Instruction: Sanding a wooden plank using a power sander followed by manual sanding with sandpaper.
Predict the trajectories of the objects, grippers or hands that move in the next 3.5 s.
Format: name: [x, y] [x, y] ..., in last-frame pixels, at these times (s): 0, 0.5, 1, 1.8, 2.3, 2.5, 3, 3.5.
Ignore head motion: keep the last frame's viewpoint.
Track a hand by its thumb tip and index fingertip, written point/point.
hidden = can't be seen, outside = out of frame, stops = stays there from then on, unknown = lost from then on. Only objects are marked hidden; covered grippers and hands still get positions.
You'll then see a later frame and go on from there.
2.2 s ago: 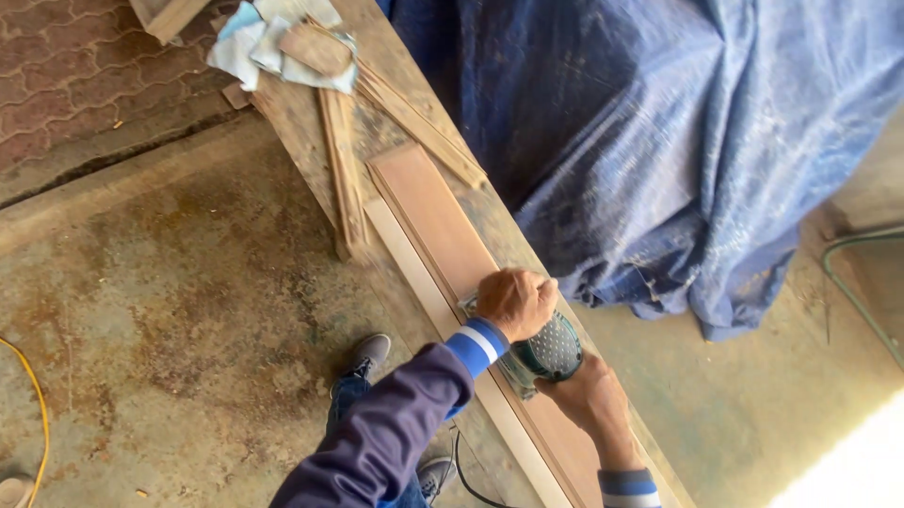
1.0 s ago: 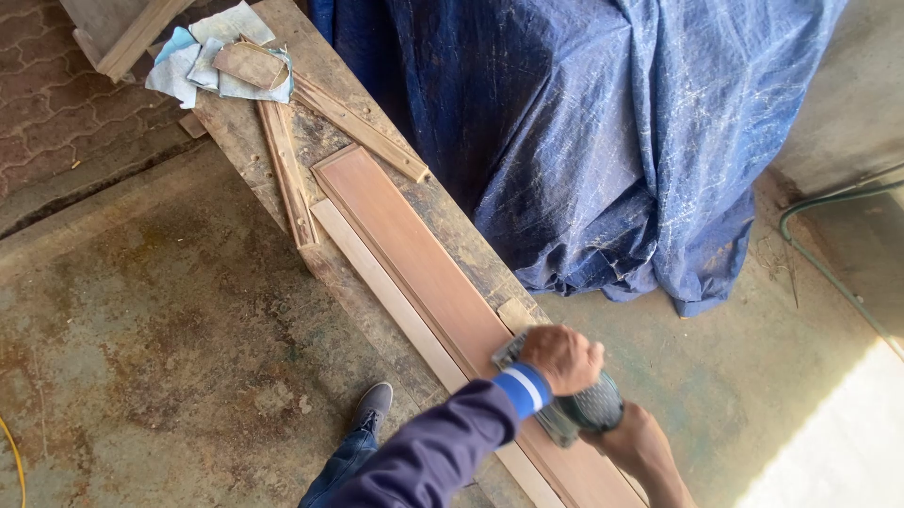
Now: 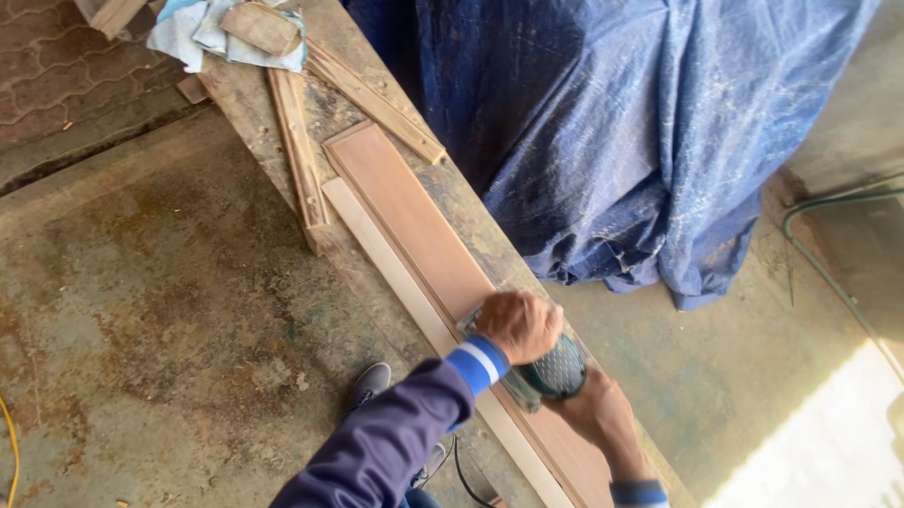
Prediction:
dark green power sander: [540, 365] outside [585, 464] [434, 228] [480, 298] [540, 380] [585, 428] [467, 268]
left hand: [555, 303]/[534, 332] [676, 481]/[645, 495] [616, 413]/[589, 428] [445, 163]/[419, 189] [491, 228]/[468, 257] [557, 316]/[531, 340] [621, 390]/[591, 412] [476, 199]/[454, 225]

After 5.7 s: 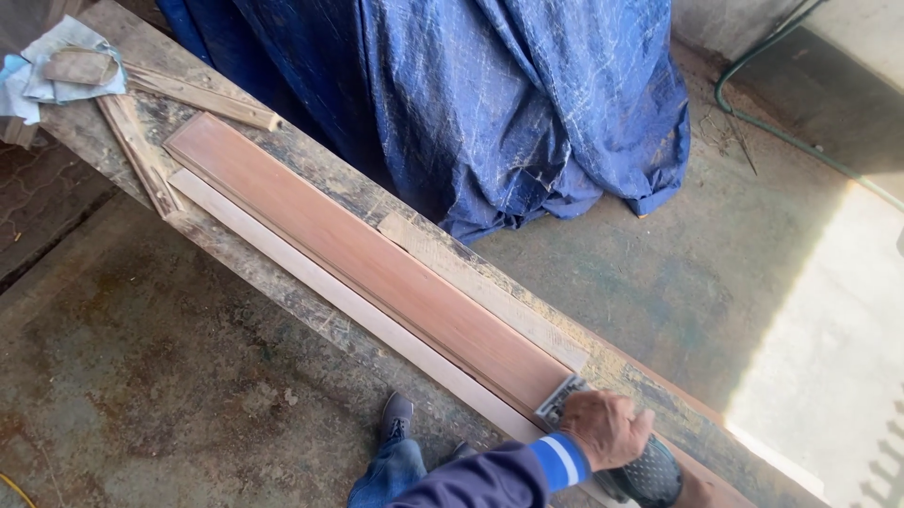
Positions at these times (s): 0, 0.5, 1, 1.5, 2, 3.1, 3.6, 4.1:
dark green power sander: [633, 460] [465, 319] [458, 317] [651, 456] [632, 450] [533, 352] [653, 449] [576, 401]
left hand: [647, 409]/[621, 429] [461, 260]/[447, 286] [443, 257]/[435, 284] [657, 409]/[639, 437] [641, 403]/[620, 434] [524, 285]/[514, 317] [685, 409]/[665, 428] [572, 335]/[560, 370]

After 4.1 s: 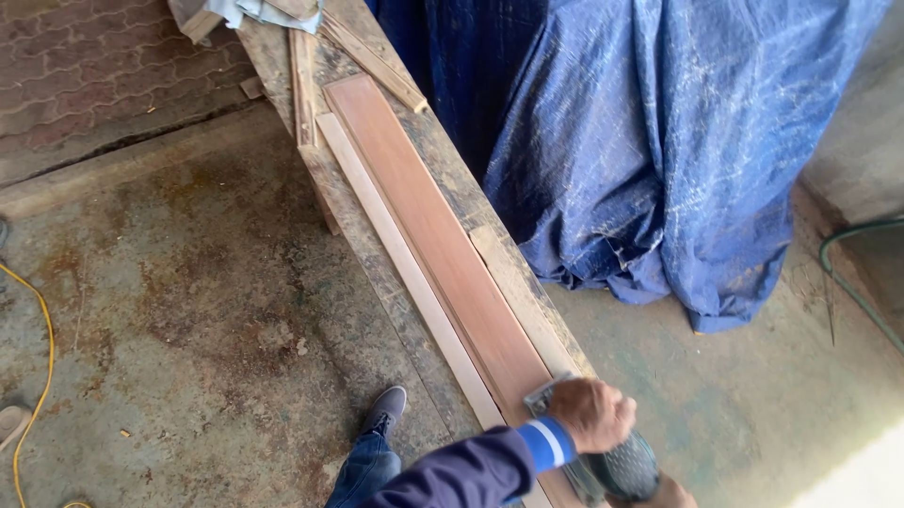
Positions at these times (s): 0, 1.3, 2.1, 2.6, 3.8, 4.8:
dark green power sander: [610, 457] [605, 462] outside [633, 502] outside outside
left hand: [628, 393]/[603, 421] [629, 404]/[606, 421] outside [661, 470]/[639, 467] [702, 466]/[677, 480] outside

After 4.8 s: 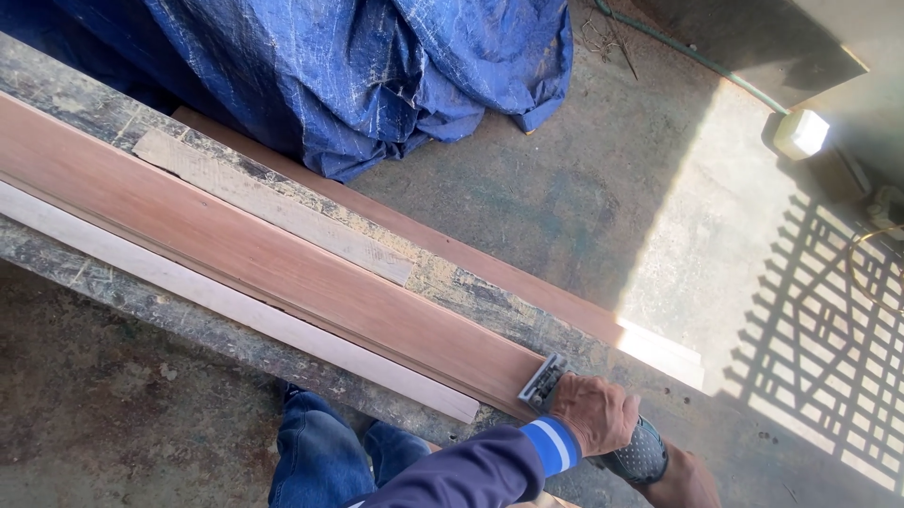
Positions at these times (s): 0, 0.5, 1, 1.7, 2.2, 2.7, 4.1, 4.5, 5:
dark green power sander: [621, 442] [535, 399] [354, 352] [415, 370] [609, 437] [616, 449] [220, 260] [108, 200] [189, 248]
left hand: [630, 401]/[614, 414] [527, 359]/[511, 372] [348, 285]/[337, 315] [419, 308]/[408, 328] [624, 380]/[598, 404] [639, 400]/[616, 415] [195, 175]/[210, 205] [58, 102]/[83, 155] [114, 156]/[136, 207]
right hand: [628, 473]/[640, 444] [580, 434]/[575, 408] unknown

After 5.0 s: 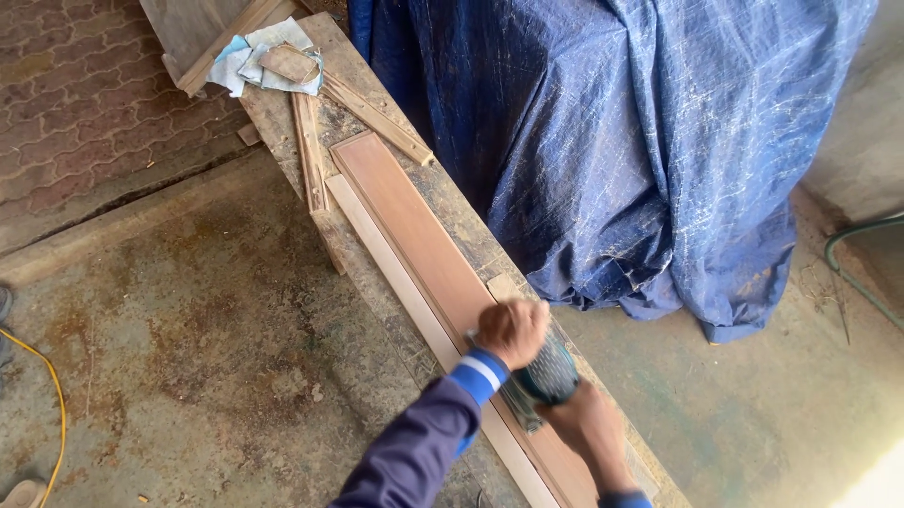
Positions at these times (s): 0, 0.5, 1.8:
dark green power sander: [537, 370] [572, 443] [486, 318]
left hand: [537, 298]/[528, 332] [576, 378]/[561, 404] [485, 249]/[480, 270]
right hand: [539, 408]/[562, 397] [564, 463]/[582, 431] [492, 351]/[512, 339]

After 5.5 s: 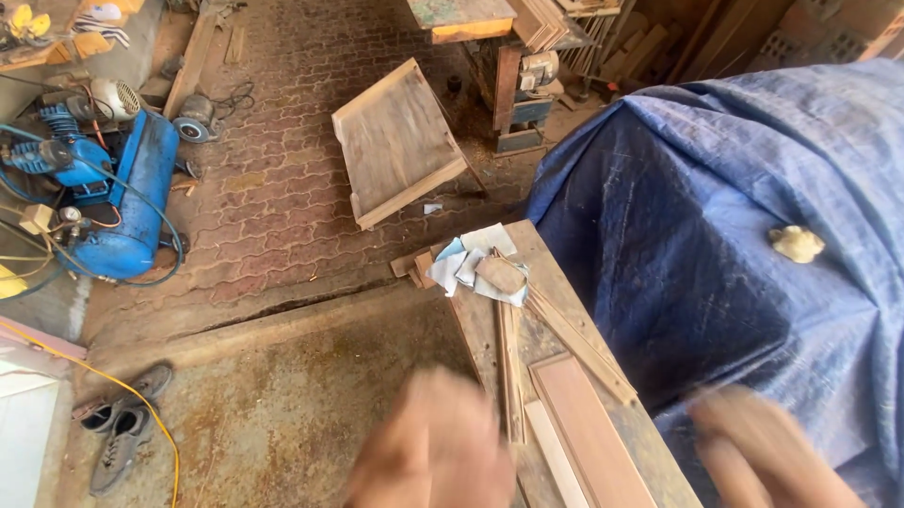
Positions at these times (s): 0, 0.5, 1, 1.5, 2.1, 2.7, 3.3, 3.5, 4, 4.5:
worn brown sanding pad: [500, 275] [483, 244] [481, 226] [457, 182] [608, 472] outside outside outside outside outside
folded blue-grey sandpaper sheet: [500, 292] [500, 292] [480, 238] [482, 244] [582, 497] outside outside outside outside outside
left hand: [516, 422]/[514, 392] [463, 245]/[475, 243] [470, 216]/[478, 216] [445, 179]/[452, 177] [598, 455]/[597, 467] outside outside outside outside outside

